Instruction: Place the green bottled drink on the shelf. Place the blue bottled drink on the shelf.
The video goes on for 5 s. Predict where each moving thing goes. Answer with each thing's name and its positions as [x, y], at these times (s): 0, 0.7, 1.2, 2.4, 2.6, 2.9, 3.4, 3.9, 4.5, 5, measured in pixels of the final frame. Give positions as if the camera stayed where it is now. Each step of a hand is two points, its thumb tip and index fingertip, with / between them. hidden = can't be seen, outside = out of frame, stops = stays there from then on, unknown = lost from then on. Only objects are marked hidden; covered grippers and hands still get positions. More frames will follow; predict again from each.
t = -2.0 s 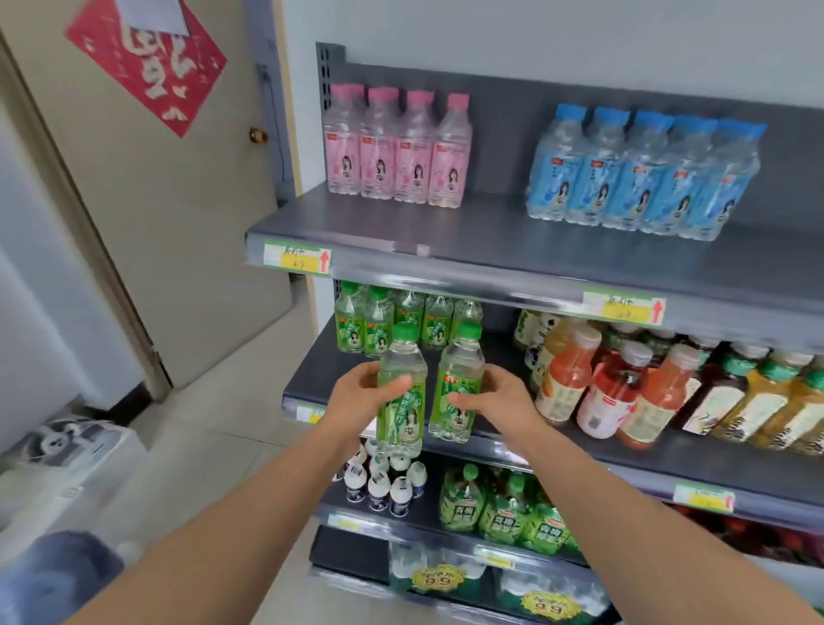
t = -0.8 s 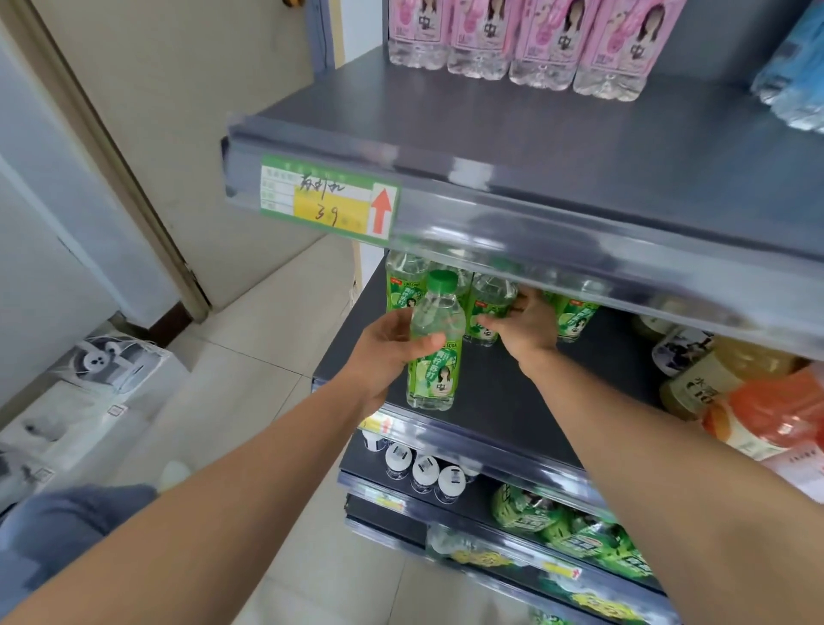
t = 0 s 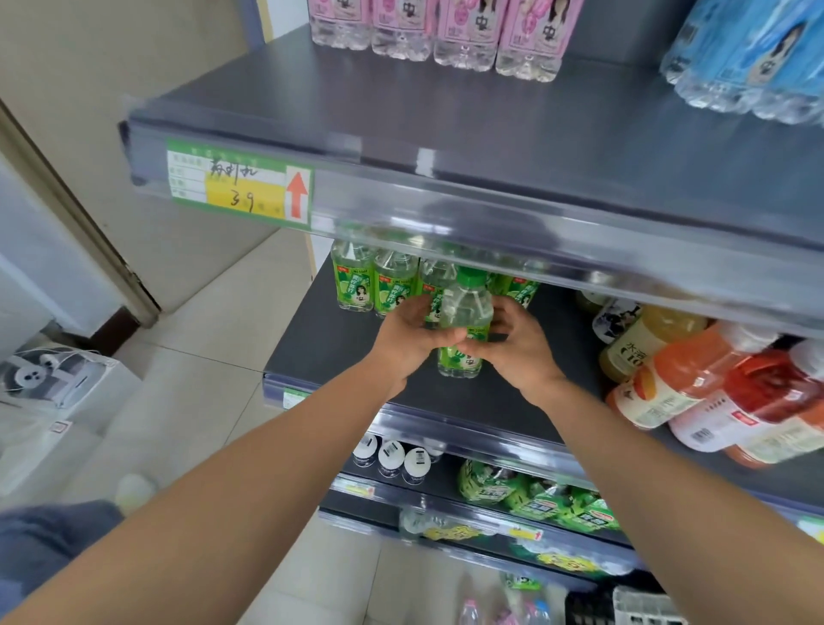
green-label drink bottle: [463, 325] [478, 298] stops
left hand: [466, 333]/[436, 300] [395, 322]/[354, 283] [385, 313]/[345, 258] [554, 487]/[542, 472] outside/[685, 598] outside outside outside outside outside
right hand: [454, 348]/[476, 305] [464, 308]/[494, 282] [467, 308]/[493, 297] [723, 576]/[720, 554] outside outside outside outside outside outside

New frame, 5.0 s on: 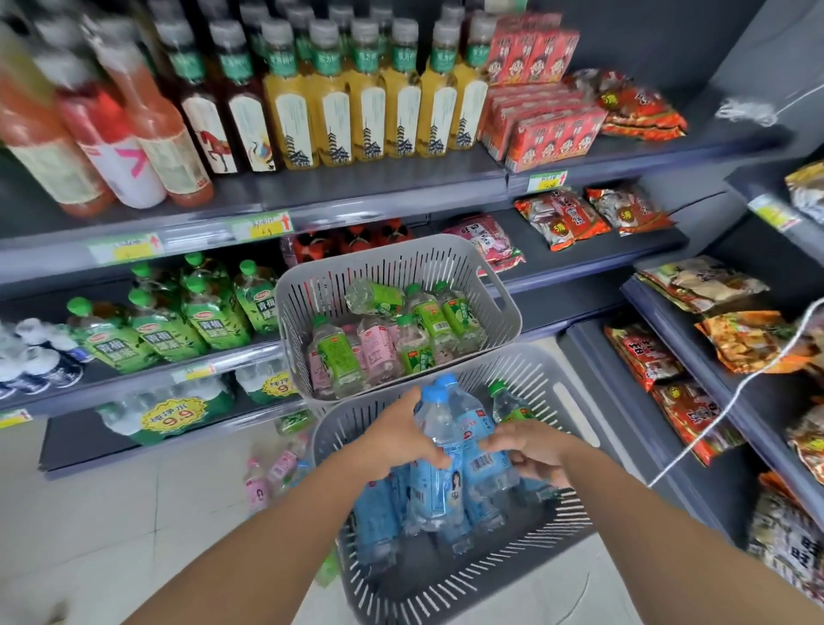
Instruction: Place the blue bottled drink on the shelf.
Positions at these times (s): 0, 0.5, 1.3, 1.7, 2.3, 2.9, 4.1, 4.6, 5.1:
blue-label drink bottle: [478, 439] [411, 342] outside outside outside outside outside outside outside
blue-label drink bottle: [435, 460] [344, 375] outside hidden hidden outside outside outside outside
left hand: [447, 463]/[440, 401] [362, 358]/[347, 320] outside outside unknown
right hand: [478, 450]/[484, 447] [401, 350]/[391, 335] outside outside outside outside outside outside outside

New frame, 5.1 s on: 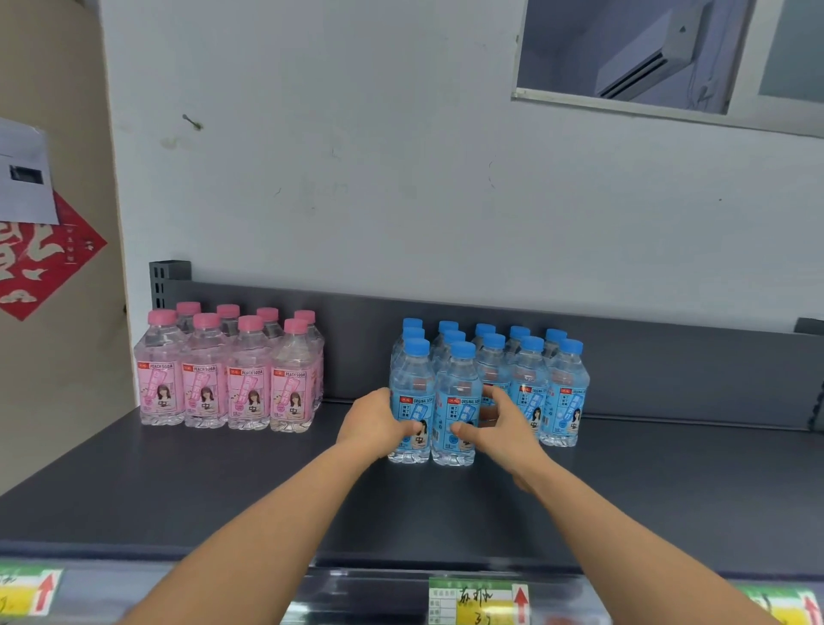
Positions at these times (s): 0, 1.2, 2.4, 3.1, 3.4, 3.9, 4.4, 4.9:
left hand: [422, 425]/[409, 404] [491, 594]/[466, 544] unknown
right hand: [449, 427]/[472, 390] [640, 622]/[625, 583] unknown

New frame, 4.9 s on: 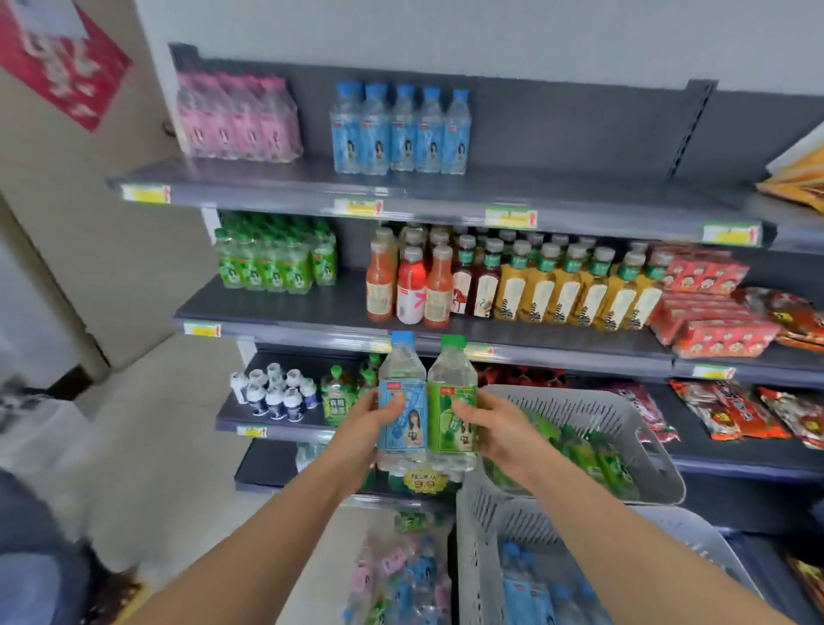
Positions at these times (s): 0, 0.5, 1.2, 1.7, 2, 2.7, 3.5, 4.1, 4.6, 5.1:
blue-label drink bottle: [402, 403] [298, 314] [253, 300] [264, 296] [266, 294] [274, 290] [316, 227] [395, 134] [411, 145] [405, 138]
green-label drink bottle: [452, 406] [351, 318] [314, 280] [321, 275] stops
left hand: [404, 400]/[406, 396] [292, 308]/[295, 305] [248, 294]/[249, 292] [257, 291]/[261, 287] [260, 290]/[264, 287] [268, 288]/[271, 282] [309, 229]/[312, 209] [387, 133]/[384, 113] [403, 144]/[401, 131] [407, 148]/[396, 129]
right hand: [447, 408]/[445, 398] [337, 320]/[347, 305] [305, 280]/[318, 269] [312, 280]/[324, 268] [314, 278]/[325, 263] [299, 263]/[306, 267] [315, 222]/[322, 193] [391, 122]/[407, 97] [409, 138]/[424, 117] [404, 134]/[415, 129]

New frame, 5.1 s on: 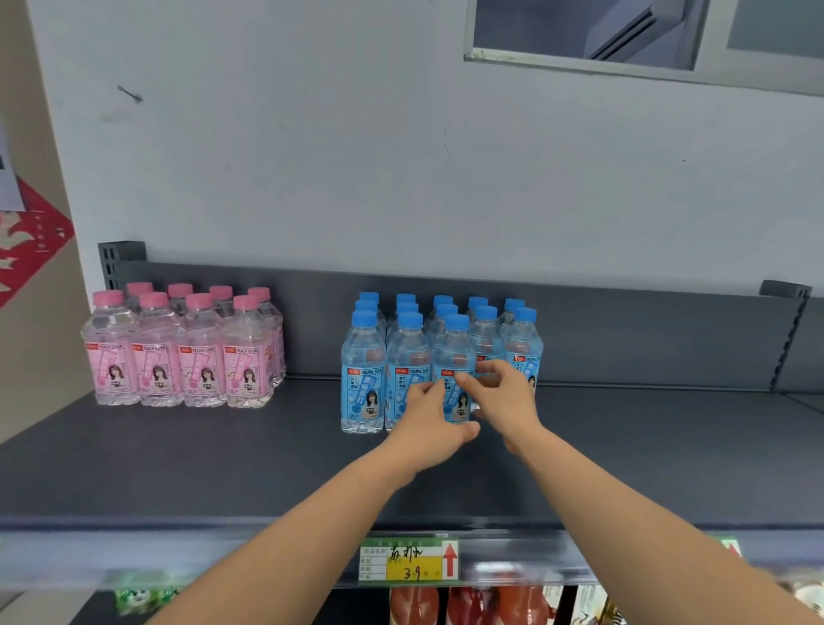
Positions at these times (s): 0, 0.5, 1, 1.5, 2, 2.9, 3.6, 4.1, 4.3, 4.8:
left hand: [478, 417]/[445, 371] [478, 429]/[437, 380] [537, 515]/[515, 461] outside outside unknown
right hand: [455, 374]/[470, 364] [459, 388]/[472, 376] [588, 501]/[583, 483] outside unknown

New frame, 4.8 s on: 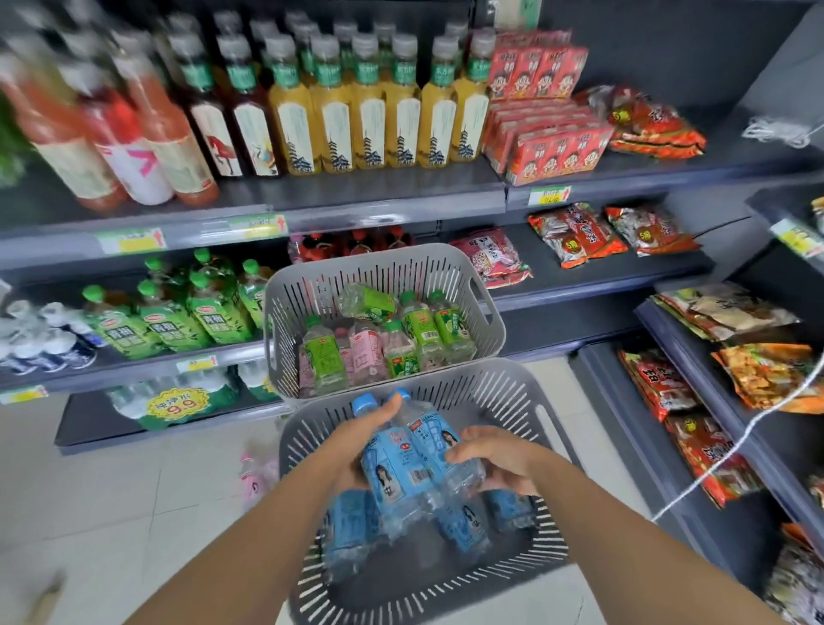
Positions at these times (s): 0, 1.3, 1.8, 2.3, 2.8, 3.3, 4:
blue-label drink bottle: [438, 447] outside outside outside outside outside outside
blue-label drink bottle: [393, 468] outside outside outside outside outside outside
left hand: [411, 401]/[412, 432] outside outside outside outside outside outside
right hand: [443, 468]/[446, 454] outside outside outside outside outside outside

